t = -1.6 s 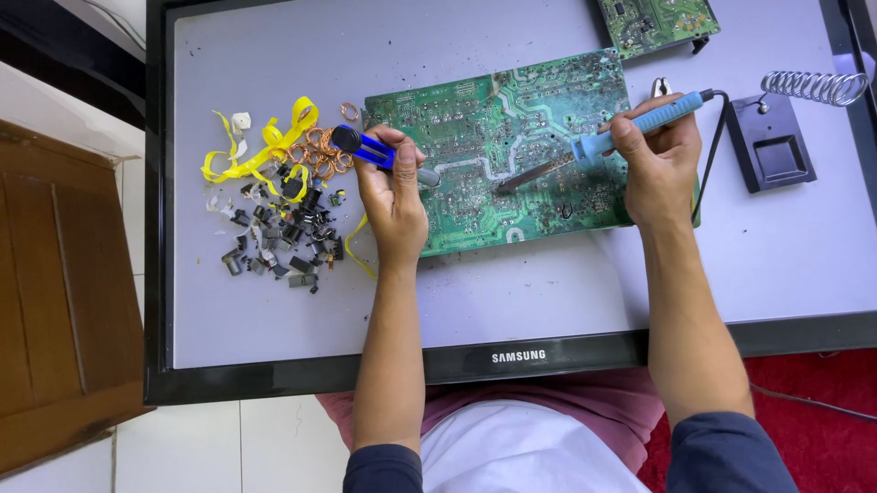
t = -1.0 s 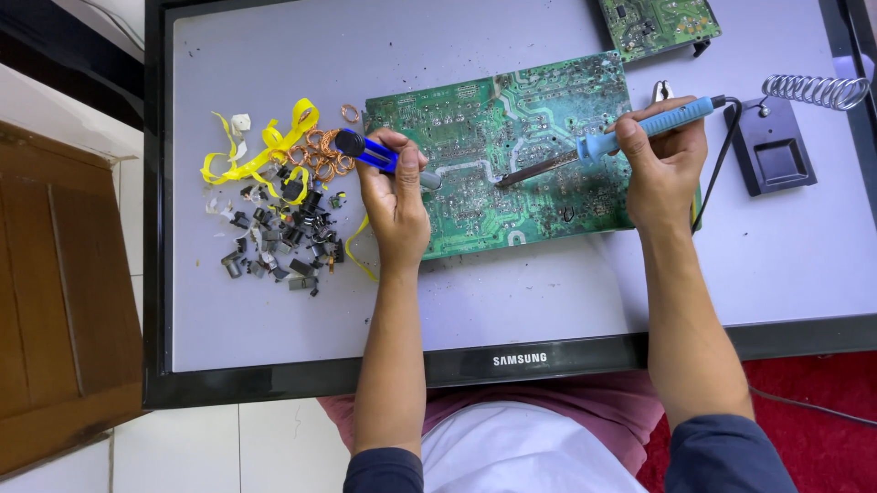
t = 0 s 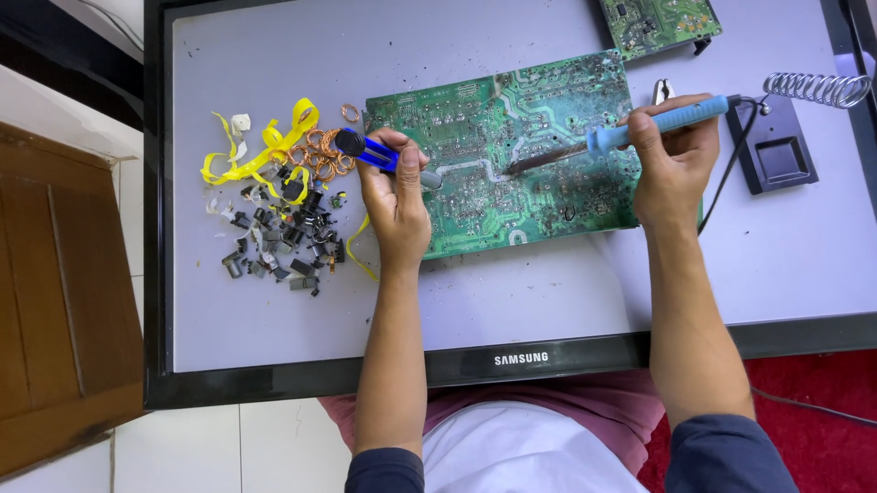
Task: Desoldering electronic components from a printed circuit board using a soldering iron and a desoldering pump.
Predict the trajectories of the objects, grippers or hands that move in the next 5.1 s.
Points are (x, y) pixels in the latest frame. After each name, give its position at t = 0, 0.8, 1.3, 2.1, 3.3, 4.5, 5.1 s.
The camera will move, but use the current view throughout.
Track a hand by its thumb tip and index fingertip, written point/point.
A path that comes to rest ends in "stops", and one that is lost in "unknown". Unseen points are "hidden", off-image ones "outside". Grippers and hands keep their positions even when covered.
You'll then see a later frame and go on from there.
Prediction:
light blue soldering iron: (611, 138) (584, 147) (568, 149) (577, 141) (557, 142) stops
blue and grey desoldering pump: (388, 160) (389, 160) (388, 159) (354, 160) stops
left hand: (407, 150)/(404, 143) (410, 151)/(406, 144) (407, 150)/(404, 143) (365, 148)/(359, 139) stops
right hand: (638, 113)/(656, 112) (605, 127)/(625, 123) (587, 128)/(605, 125) (599, 116)/(613, 114) (576, 121)/(594, 119) stops

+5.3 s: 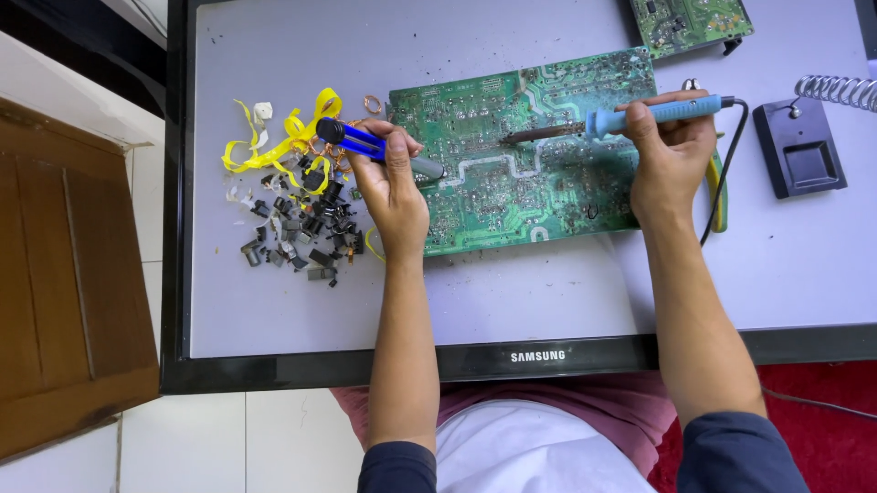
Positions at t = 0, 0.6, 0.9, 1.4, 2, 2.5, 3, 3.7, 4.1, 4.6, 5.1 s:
light blue soldering iron: (610, 122) (601, 119) (593, 121) (607, 121) (592, 121) (586, 110) (581, 105) (576, 108) (576, 104) (515, 74) (591, 108)
right hand: (633, 104)/(653, 105) (623, 100)/(640, 101) (617, 104)/(634, 101) (630, 100)/(656, 99) (610, 105)/(635, 100) (603, 90)/(630, 84) (591, 84)/(620, 79) (584, 93)/(612, 83) (581, 100)/(600, 79) (495, 56)/(527, 48) (603, 91)/(616, 82)

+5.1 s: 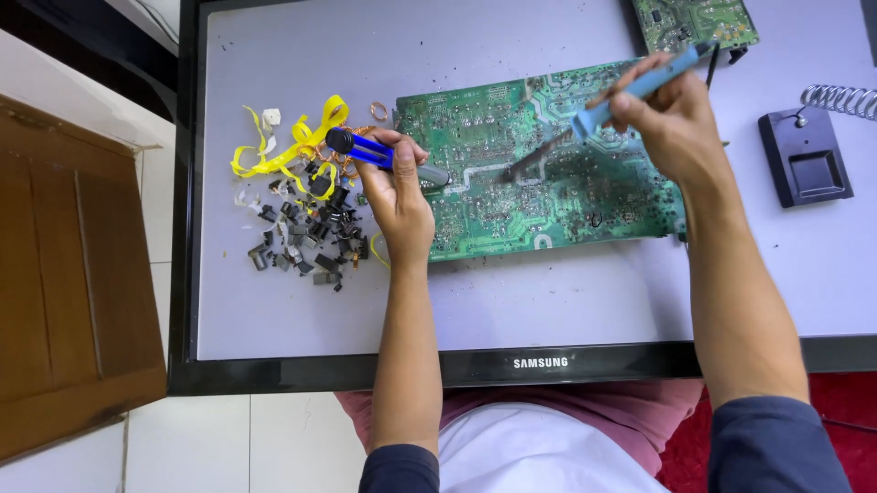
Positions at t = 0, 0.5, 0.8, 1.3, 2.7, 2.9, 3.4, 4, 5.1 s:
light blue soldering iron: (596, 116) (602, 107) (582, 107) (571, 114) (565, 115) (561, 116) (565, 114) (560, 117) (550, 117)
right hand: (608, 100)/(621, 92) (621, 80)/(635, 79) (602, 81)/(616, 80) (585, 88)/(601, 86) (579, 95)/(596, 93) (575, 95)/(588, 98) (579, 93)/(594, 95) (574, 96)/(591, 94) (561, 106)/(582, 92)

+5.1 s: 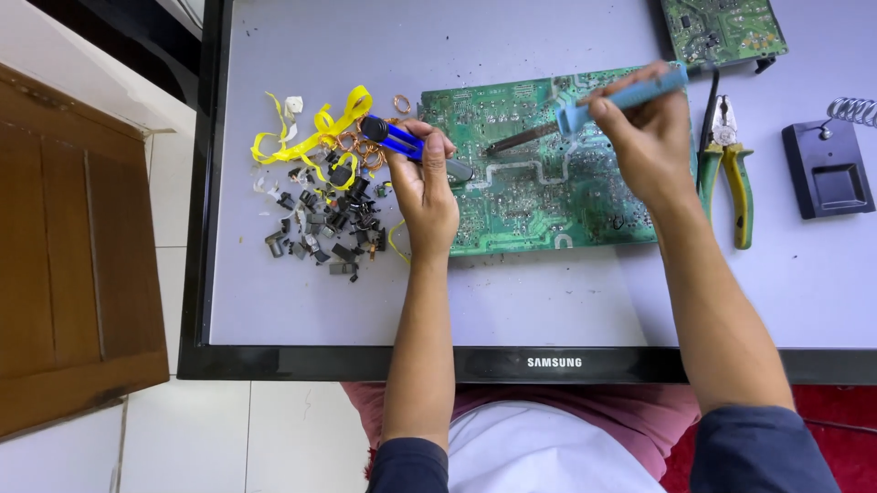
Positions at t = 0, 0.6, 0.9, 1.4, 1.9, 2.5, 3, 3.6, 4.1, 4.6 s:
light blue soldering iron: (581, 115) (582, 118) (587, 102) (574, 99) (573, 96) (560, 93) (513, 113) (568, 134) (574, 121) (561, 101)
right hand: (593, 105)/(615, 91) (598, 101)/(618, 96) (602, 81)/(627, 74) (588, 74)/(610, 65) (583, 68)/(606, 64) (565, 66)/(591, 60) (510, 109)/(514, 97) (572, 131)/(582, 111) (585, 112)/(603, 99) (565, 74)/(600, 74)

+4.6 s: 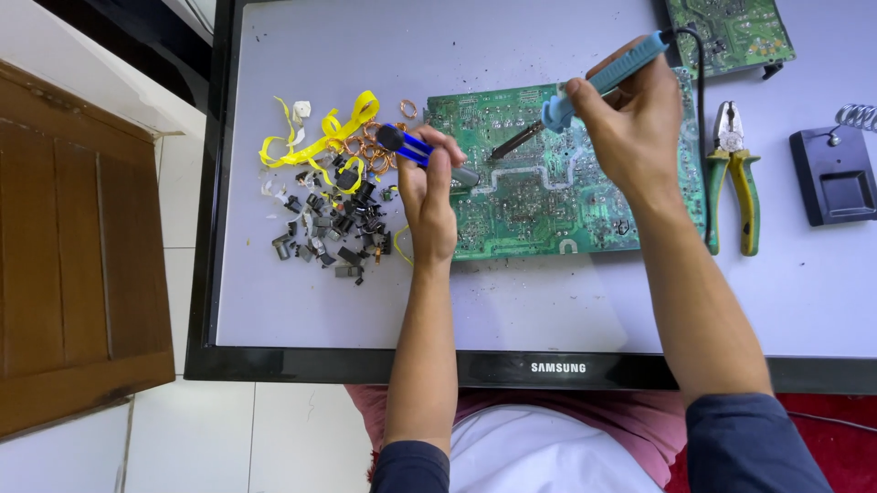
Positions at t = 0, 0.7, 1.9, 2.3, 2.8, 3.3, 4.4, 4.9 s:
light blue soldering iron: (565, 107) (544, 103) (589, 122) (591, 128) (580, 131) (585, 136) (578, 132) (574, 135)
blue and grey desoldering pump: (426, 156) (440, 158) (397, 162) stops
left hand: (442, 152)/(446, 143) (431, 152)/(457, 153) (375, 156)/(396, 150) (375, 154)/(403, 147) stops
right hand: (569, 80)/(604, 80) (541, 82)/(569, 81) (603, 102)/(621, 103) (608, 105)/(618, 108) (595, 115)/(606, 112) (599, 112)/(609, 112) (593, 110)/(604, 110) (586, 115)/(601, 113)

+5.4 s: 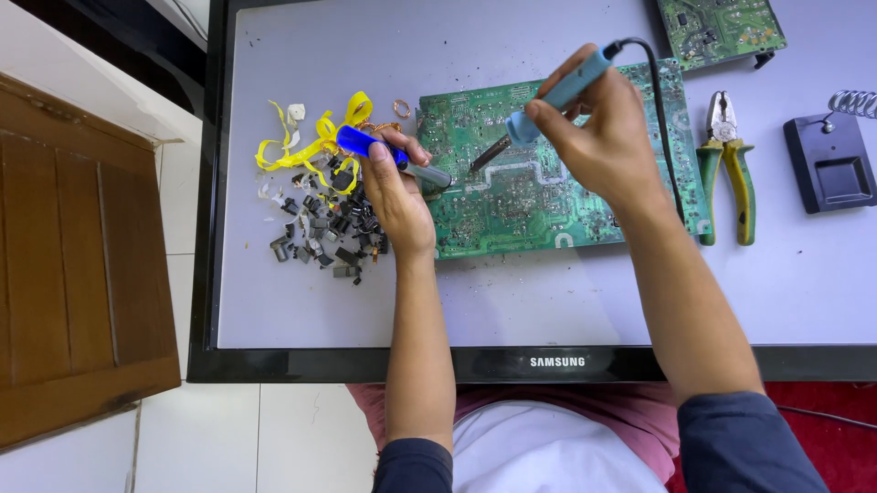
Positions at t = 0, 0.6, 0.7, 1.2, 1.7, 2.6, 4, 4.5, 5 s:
light blue soldering iron: (530, 119) (527, 130) (537, 132) (576, 137) (567, 145) (562, 140) (571, 135) (568, 136) (509, 118)
right hand: (530, 105)/(547, 100) (520, 119)/(547, 109) (542, 119)/(559, 106) (586, 119)/(601, 115) (578, 123)/(594, 121) (571, 128)/(595, 121) (588, 115)/(604, 115) (582, 116)/(598, 117) (501, 107)/(515, 103)

